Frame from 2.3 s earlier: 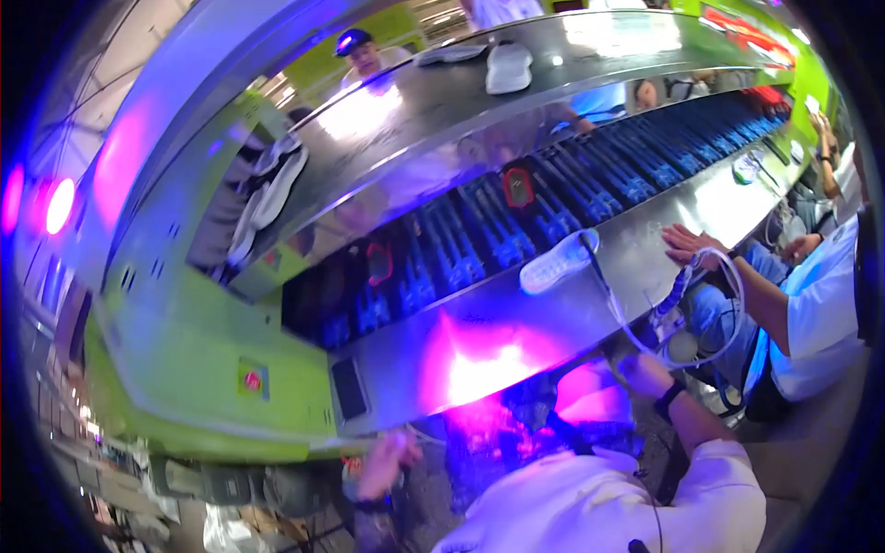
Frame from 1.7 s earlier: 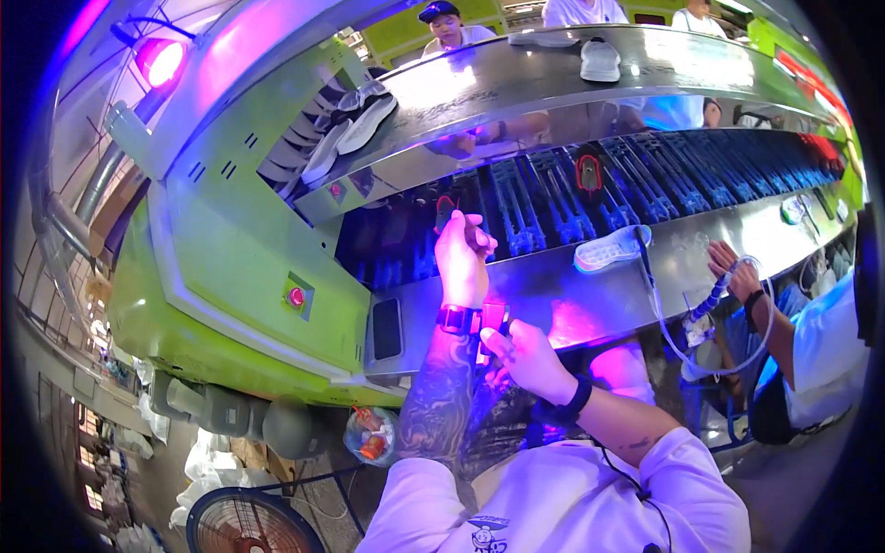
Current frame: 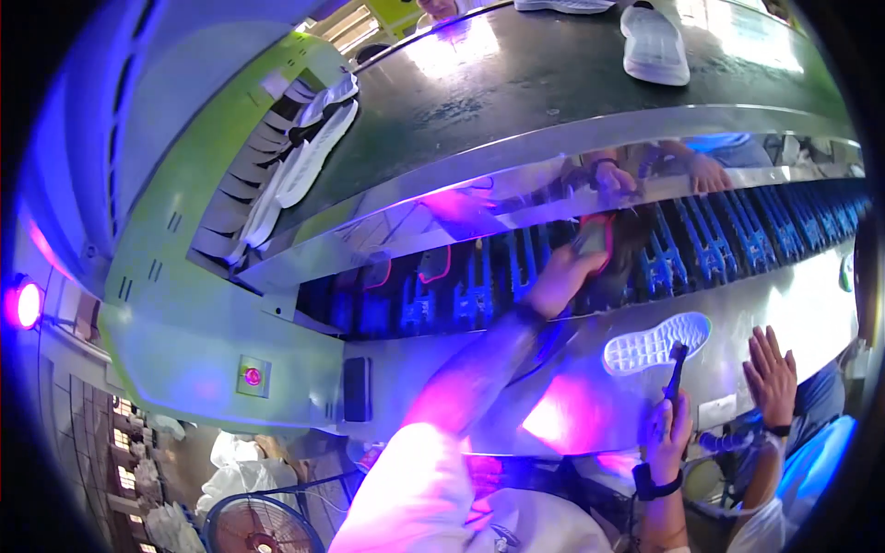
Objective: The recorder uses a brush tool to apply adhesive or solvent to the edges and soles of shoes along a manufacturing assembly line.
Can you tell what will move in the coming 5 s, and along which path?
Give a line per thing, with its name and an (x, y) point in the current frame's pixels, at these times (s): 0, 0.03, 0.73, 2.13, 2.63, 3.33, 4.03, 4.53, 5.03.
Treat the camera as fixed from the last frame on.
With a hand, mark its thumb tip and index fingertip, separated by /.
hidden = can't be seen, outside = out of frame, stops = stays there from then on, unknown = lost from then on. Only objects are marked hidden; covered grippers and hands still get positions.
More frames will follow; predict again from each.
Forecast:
black glue brush: (676, 373) (675, 373) (577, 458) (508, 428) (514, 434) (493, 477) (494, 497) (496, 511) (516, 512)
black shoe upper with red trim: (603, 249) (596, 264) (449, 431) (454, 475) (461, 474) (456, 473) (443, 478) (428, 484) (408, 485)
left hand: (603, 256)/(604, 247) (583, 282)/(584, 268) (501, 433)/(499, 362) (473, 548)/outside outside outside (462, 547)/(454, 529) (490, 526)/(446, 492) (492, 497)/(441, 452)
right hand: (668, 399)/(664, 392) (668, 399)/(664, 393) (583, 473)/(581, 453) (529, 440)/(528, 420) (535, 450)/(533, 432) (513, 494)/(515, 472) (523, 511)/(523, 491) (524, 533)/(526, 510) (544, 532)/(542, 511)

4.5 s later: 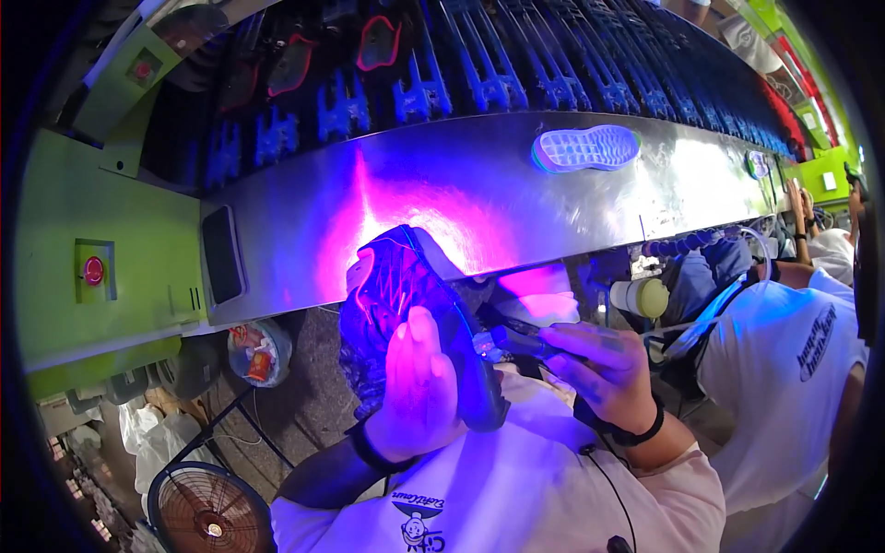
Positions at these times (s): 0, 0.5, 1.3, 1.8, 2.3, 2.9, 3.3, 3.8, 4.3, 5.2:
black glue brush: (519, 341) (571, 322) (545, 212) (461, 227) (448, 238) (454, 268) (468, 307) (448, 288) (453, 300) (474, 267)
black shoe upper with red trim: (422, 318) (463, 290) (443, 197) (367, 252) (398, 315) (378, 300) (378, 309) (366, 301) (348, 285) (361, 293)
left hand: (492, 379)/(435, 335) (513, 317)/(446, 235) (488, 257)/(403, 98) (390, 320)/(341, 198) (406, 399)/(364, 276) (388, 377)/(340, 239) (383, 364)/(347, 249) (355, 332)/(323, 239) (317, 282)/(304, 226) (300, 273)/(338, 250)
right hand: (550, 368)/(543, 333) (593, 350)/(593, 313) (575, 241)/(577, 204) (484, 263)/(478, 223) (487, 276)/(478, 226) (487, 303)/(476, 263) (492, 331)/(485, 296) (482, 314)/(471, 275) (491, 324)/(476, 286) (553, 266)/(519, 229)

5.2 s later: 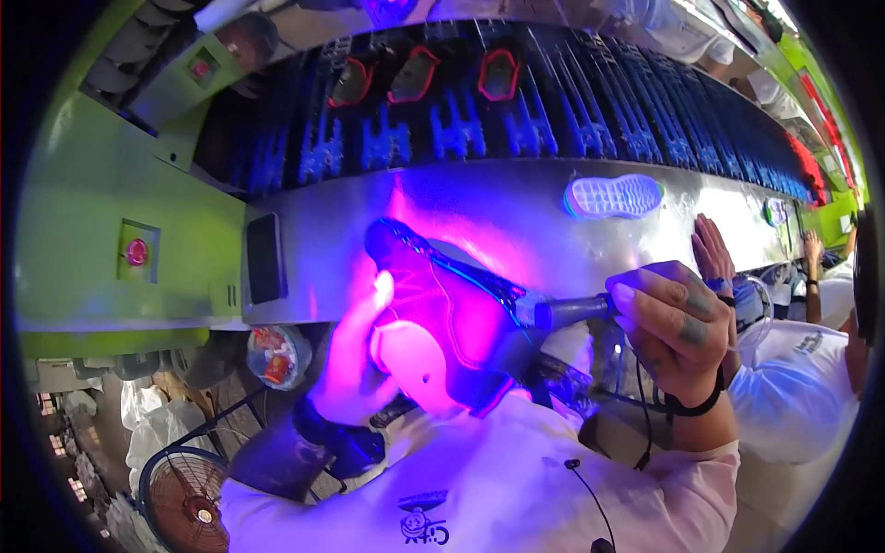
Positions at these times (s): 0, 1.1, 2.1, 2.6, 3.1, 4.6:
black glue brush: (570, 310) (576, 311) (630, 218) (625, 228) (624, 234) (629, 222)
black shoe upper with red trim: (445, 318) (459, 351) (615, 103) (668, 121) stops
black shoe upper with red trim: (499, 73) (499, 73) hidden hidden (605, 89) (617, 102)
black shoe upper with red trim: (350, 83) (350, 83) (350, 83) (350, 83) (350, 83) (467, 65)
left hand: (389, 294)/(422, 274) (458, 362)/(515, 376) (591, 98)/(590, 64) (590, 94)/(577, 50) (577, 106)/(551, 68) (508, 96)/(499, 75)
right hand: (624, 313)/(616, 287) (626, 314)/(616, 289) (630, 245)/(631, 232) (630, 251)/(633, 234) (627, 255)/(630, 239) (627, 245)/(629, 232)

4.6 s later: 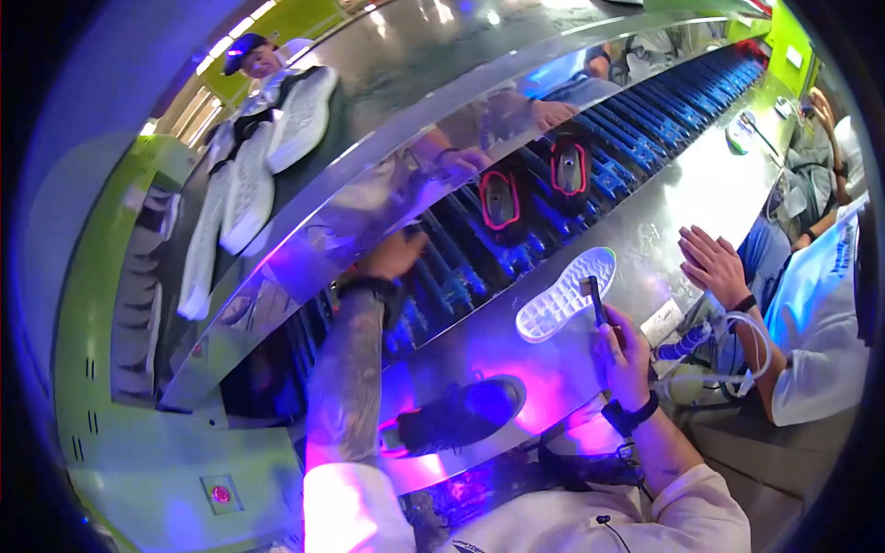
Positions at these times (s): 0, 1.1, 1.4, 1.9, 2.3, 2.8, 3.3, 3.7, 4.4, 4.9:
black glue brush: (597, 304) (595, 297) (572, 356) (506, 445) (491, 420) (501, 440) (517, 475) (508, 473) (533, 501) (548, 502)
black shoe upper with red trim: (456, 415) (468, 400) (447, 391) (466, 493) (494, 489) (500, 492) (491, 492) (486, 490) (484, 485) (494, 474)
black shoe upper with red trim: (380, 256) (357, 302) stops
left hand: (430, 258)/(416, 237) (505, 364)/(481, 327) (484, 432)/(471, 369) (513, 536)/(453, 551) outside outside outside outside (535, 526)/(472, 536) (512, 504)/(428, 489)
right hand: (604, 330)/(602, 312) (601, 323)/(602, 302) (584, 382)/(581, 358) (518, 458)/(508, 439) (510, 425)/(494, 410) (519, 452)/(509, 435) (533, 487)/(522, 470) (527, 481)/(516, 463) (559, 514)/(546, 493) (577, 513)/(556, 498)

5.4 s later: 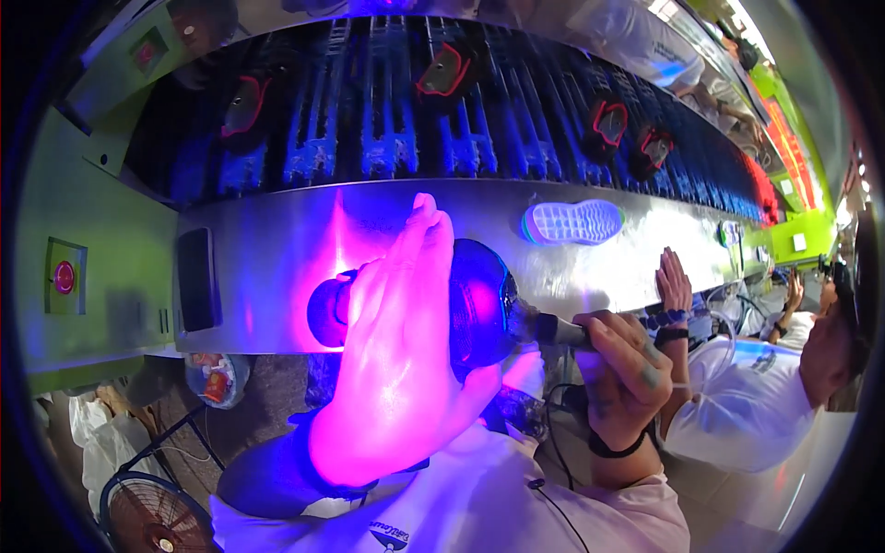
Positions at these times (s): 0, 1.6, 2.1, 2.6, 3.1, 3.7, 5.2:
black glue brush: (556, 329) (485, 360) (487, 359) (471, 381) (490, 388) (532, 380) (538, 400)
black shoe upper with red trim: (463, 304) (398, 370) (412, 383) (386, 371) (378, 365) (400, 388) (405, 422)
left hand: (481, 361)/(441, 214) (404, 443)/(354, 314) (405, 435)/(358, 316) (366, 391)/(325, 300) (339, 353)/(318, 290) (325, 355)/(363, 331) (393, 430)/(458, 444)
right hand: (577, 357)/(583, 323) (506, 391)/(505, 357) (513, 385)/(514, 358) (501, 402)/(499, 374) (525, 408)/(518, 379) (580, 383)/(578, 368) (569, 402)/(576, 389)

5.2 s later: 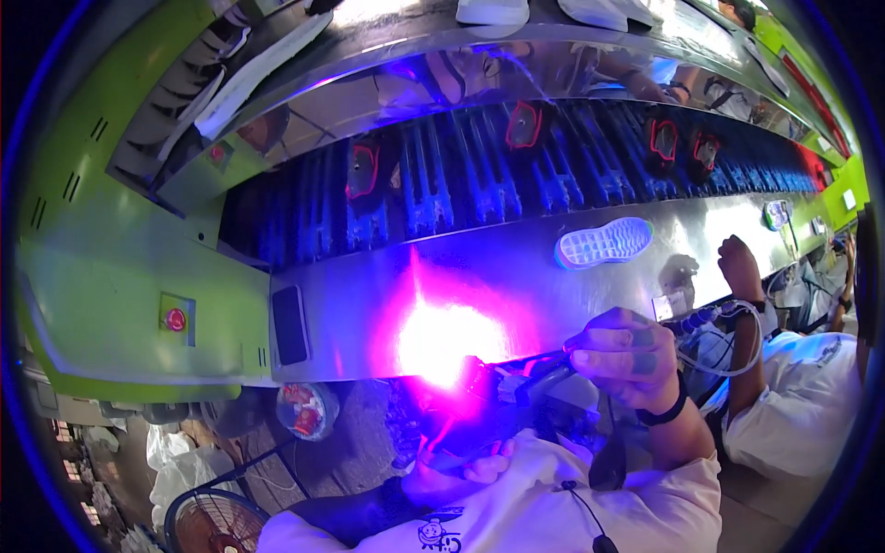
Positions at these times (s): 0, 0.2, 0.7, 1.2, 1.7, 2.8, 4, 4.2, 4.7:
black glue brush: (546, 373) (544, 375) (545, 320) (605, 266) (620, 266) (629, 262) (529, 321) (519, 317) (521, 330)
black shoe upper with red trim: (463, 412) (466, 409) (464, 350) (598, 147) (630, 151) stops
black shoe upper with red trim: (362, 170) (362, 170) (362, 170) (362, 170) hidden (406, 317) (466, 384) stops
left hand: (454, 419)/(507, 432) (466, 422)/(502, 434) (477, 348)/(492, 332) (604, 155)/(594, 112) (413, 154)/(377, 138) (476, 286)/(439, 230) (492, 467)/(499, 456) (492, 475)/(508, 480) (483, 478)/(511, 482)
right hand: (578, 379)/(569, 360) (575, 380)/(567, 363) (564, 335)/(555, 313) (613, 286)/(610, 270) (626, 288)/(625, 270) (633, 281)/(632, 263) (544, 337)/(540, 317) (534, 328)/(529, 310) (536, 343)/(530, 324)

